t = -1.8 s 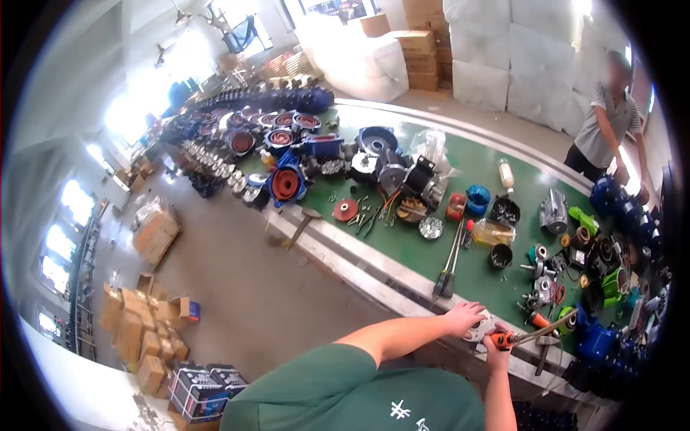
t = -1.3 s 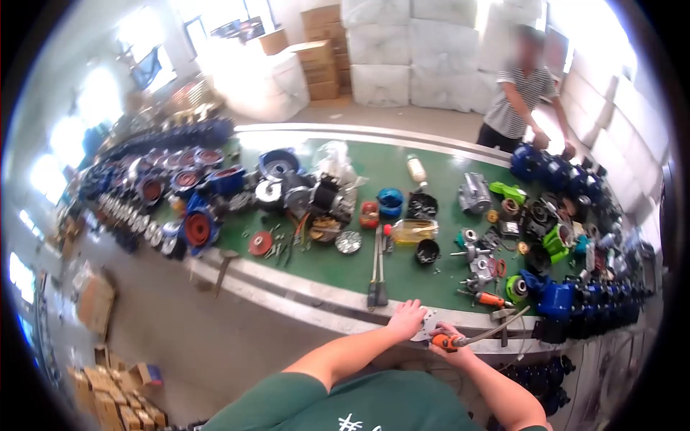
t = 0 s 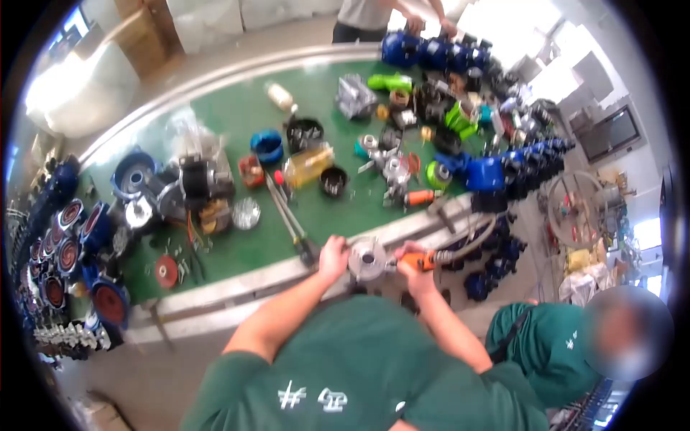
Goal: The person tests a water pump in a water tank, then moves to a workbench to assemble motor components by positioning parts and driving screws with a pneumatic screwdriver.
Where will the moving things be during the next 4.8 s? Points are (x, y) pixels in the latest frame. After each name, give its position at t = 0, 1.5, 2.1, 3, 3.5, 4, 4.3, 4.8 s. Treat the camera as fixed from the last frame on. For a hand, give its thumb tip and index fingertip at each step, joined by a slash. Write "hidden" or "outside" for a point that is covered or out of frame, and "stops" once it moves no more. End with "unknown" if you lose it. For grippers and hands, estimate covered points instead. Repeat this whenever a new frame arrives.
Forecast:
orange pneumatic screwdriver with hose: (417, 262) (423, 228) (397, 238) (393, 233) (396, 225) (418, 248) (409, 268) (425, 259)
left hand: (346, 279)/(344, 274) (353, 260)/(346, 246) (353, 261)/(349, 245) (357, 269)/(348, 255) (362, 273)/(344, 271) (365, 274)/(344, 271) stops
right hand: (398, 265)/(403, 246) (402, 230)/(411, 212) (383, 250)/(379, 228) (386, 242)/(382, 223) (385, 238)/(380, 223) (403, 262)/(401, 243) (394, 278)/(390, 267) (407, 270)/(407, 251)

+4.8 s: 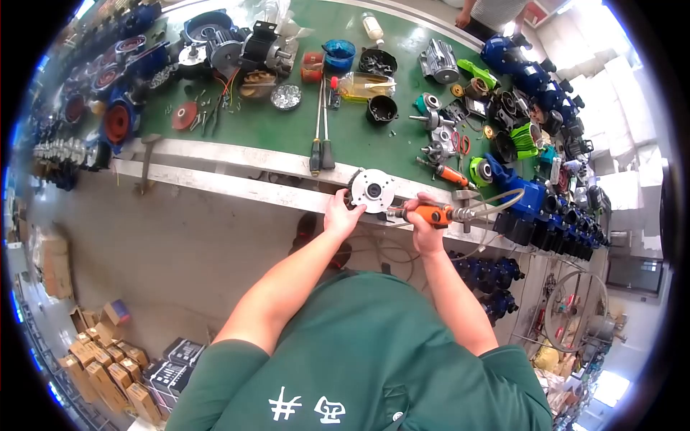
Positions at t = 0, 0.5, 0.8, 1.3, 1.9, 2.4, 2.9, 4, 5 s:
orange pneumatic screwdriver with hose: (432, 214) (412, 209) (413, 204) (367, 197) (440, 232) (359, 218) (200, 124) (275, 148) (255, 131)
left hand: (365, 208)/(345, 192) (365, 211)/(345, 191) (366, 210)/(345, 191) (360, 208)/(347, 192) (377, 226)/(384, 196) (385, 244)/(395, 196) (329, 222)/(335, 210) (139, 190)/(141, 190) (250, 177)/(250, 173)
right hand: (409, 215)/(419, 195) (391, 214)/(393, 198) (390, 207)/(392, 186) (352, 209)/(347, 188) (425, 223)/(440, 210) (318, 202)/(356, 169) (151, 140)/(177, 107) (264, 158)/(277, 162) (423, 241)/(426, 232)

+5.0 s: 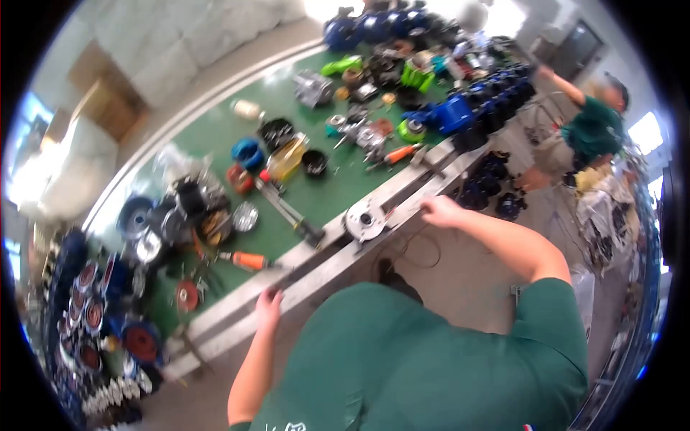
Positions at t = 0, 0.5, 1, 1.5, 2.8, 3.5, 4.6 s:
left hand: (280, 292)/(276, 290) (363, 262)/(349, 256) (359, 228)/(349, 232) (359, 233)/(364, 237) (373, 249)/(365, 242) (365, 232)/(348, 226) (352, 217)/(347, 215)
right hand: (426, 217)/(422, 209) (396, 236)/(393, 229) (382, 216)/(379, 214) (369, 187)/(367, 187) (386, 211)/(384, 199) (384, 213)/(381, 202) (379, 158)/(373, 149)

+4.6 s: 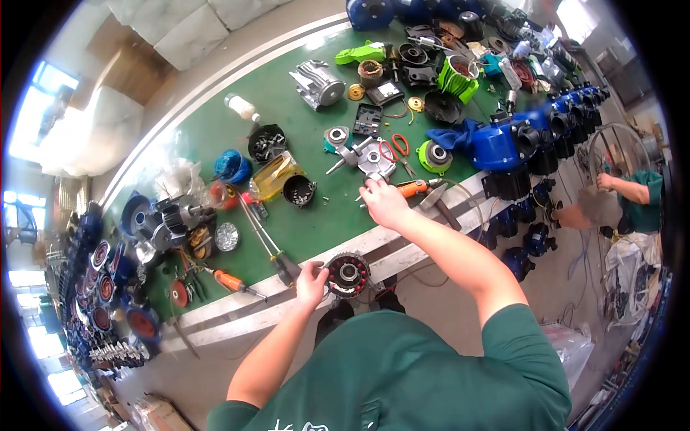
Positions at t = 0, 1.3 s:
left hand: (325, 271)/(322, 265) (342, 222)/(337, 214)
right hand: (371, 205)/(365, 192) (363, 168)/(363, 165)

